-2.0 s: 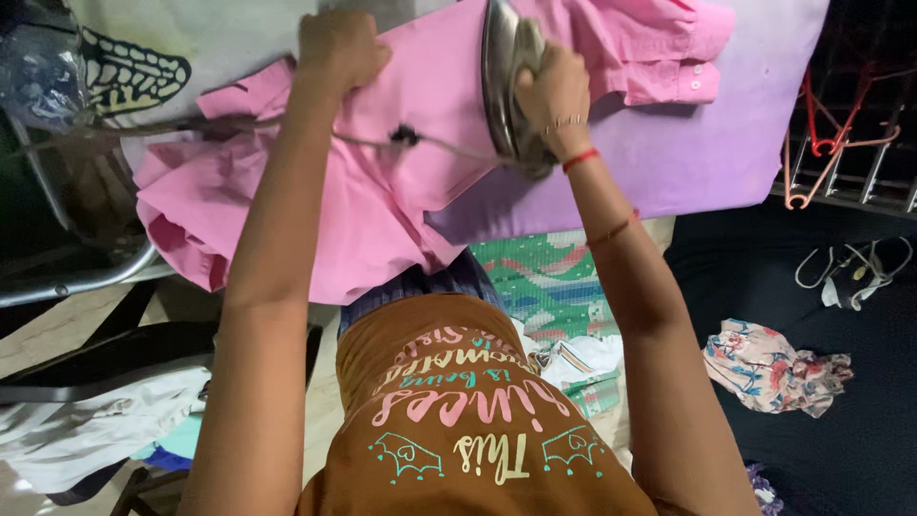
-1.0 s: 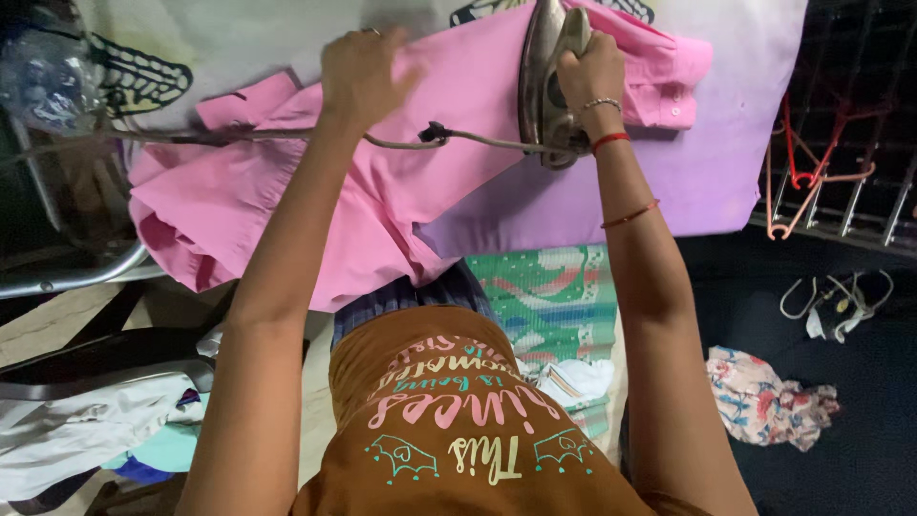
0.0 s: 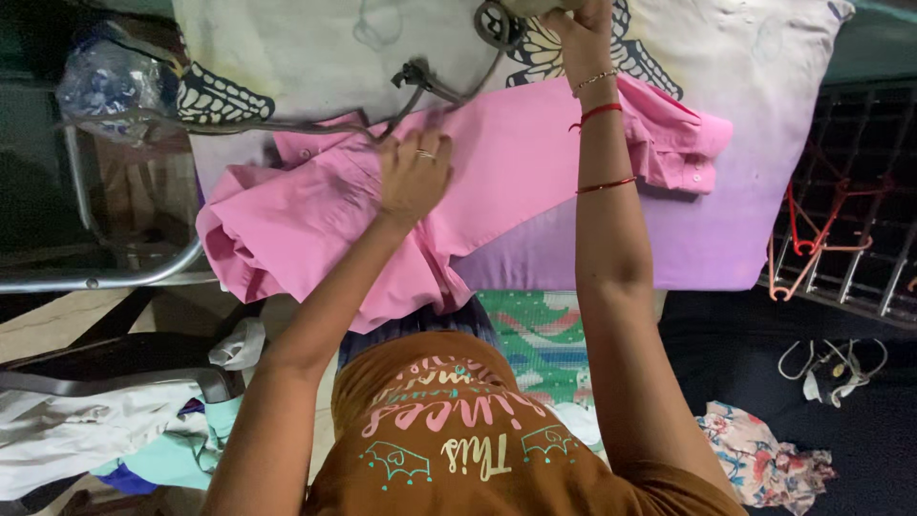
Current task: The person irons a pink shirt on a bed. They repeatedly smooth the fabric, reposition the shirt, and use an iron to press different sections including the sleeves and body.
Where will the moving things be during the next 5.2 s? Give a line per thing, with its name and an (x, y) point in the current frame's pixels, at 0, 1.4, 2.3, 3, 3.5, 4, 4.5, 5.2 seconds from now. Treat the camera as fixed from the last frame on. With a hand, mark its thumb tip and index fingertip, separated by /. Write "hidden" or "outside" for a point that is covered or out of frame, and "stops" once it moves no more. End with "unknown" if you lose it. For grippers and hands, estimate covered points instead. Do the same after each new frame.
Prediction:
pink shirt: (430, 204) (404, 272) (394, 268) (394, 246) stops
metal clothes iron with cord: (527, 11) hidden hidden hidden (493, 57) (531, 131) (566, 200) (500, 202)
left hand: (445, 158)/(439, 134) (490, 241)/(472, 204) (390, 267)/(398, 240) (486, 190)/(476, 136) (411, 130)/(404, 91) (397, 133)/(393, 89) (453, 285)/(450, 267) (457, 143)/(448, 136)
right hand: (548, 18)/outside (573, 209)/(582, 184) (599, 218)/(592, 203) (544, 182)/(569, 150) (502, 54)/(539, 38) unknown

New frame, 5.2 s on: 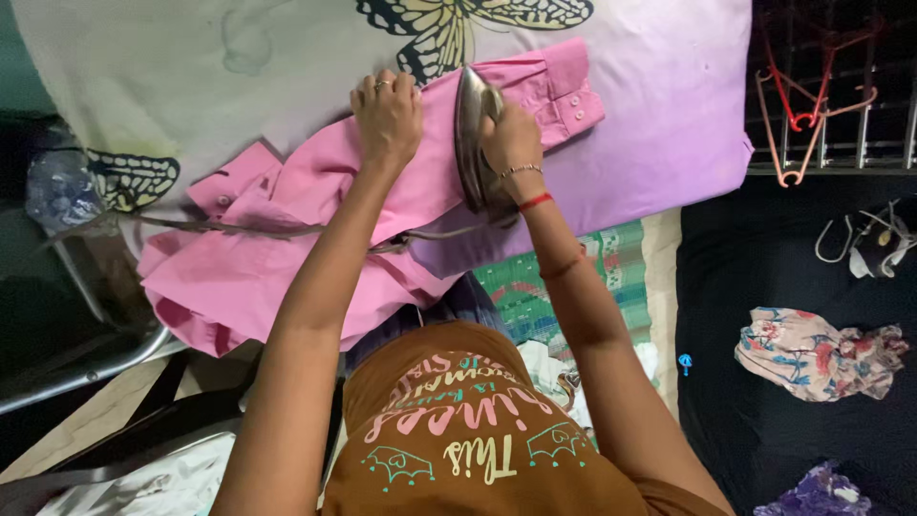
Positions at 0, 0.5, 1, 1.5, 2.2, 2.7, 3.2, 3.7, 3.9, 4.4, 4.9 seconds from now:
pink shirt: (351, 208) (351, 208) (351, 208) (351, 208) (351, 208) (351, 208) (351, 208) (333, 230) (313, 252) (403, 223) (433, 162)
metal clothes iron with cord: (483, 143) (491, 139) (498, 148) (508, 143) (533, 111) (553, 80) outside outside (401, 1) hidden hidden
left hand: (419, 90)/(407, 86) (415, 95)/(406, 89) (416, 94)/(408, 89) (414, 93)/(403, 90) (414, 93)/(404, 89) (463, 217)/(443, 187) outside (359, 170)/(352, 177) (401, 185)/(393, 176) (424, 187)/(387, 161) (397, 38)/(383, 14)
right hand: (489, 115)/(500, 120) (498, 113)/(511, 118) (504, 123)/(518, 127) (508, 127)/(522, 129) (547, 82)/(563, 87) (567, 40)/(580, 51) outside outside (446, 108)/(436, 55) (753, 19)/(743, 18) outside

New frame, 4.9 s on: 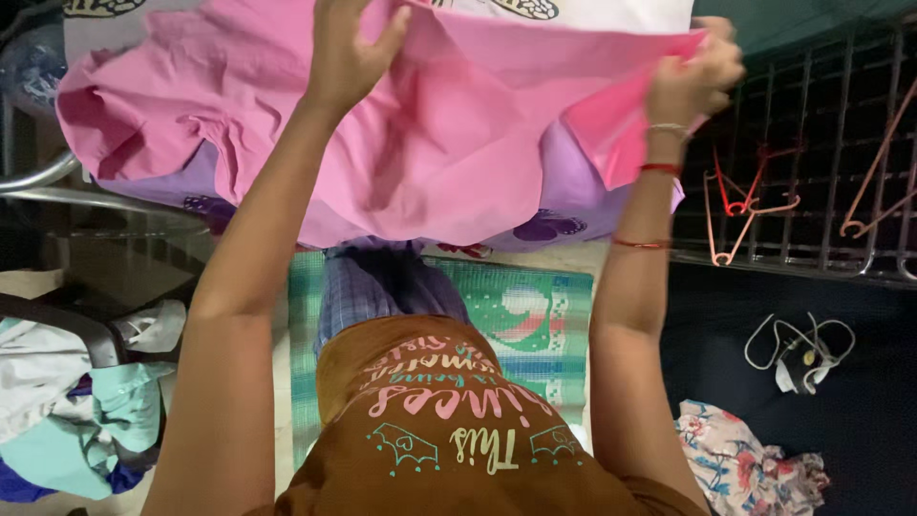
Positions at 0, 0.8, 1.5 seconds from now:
pink shirt: (394, 126) (425, 81) (425, 81)
left hand: (393, 19)/outside (331, 71)/(314, 45) outside
right hand: (680, 58)/(691, 46) outside outside

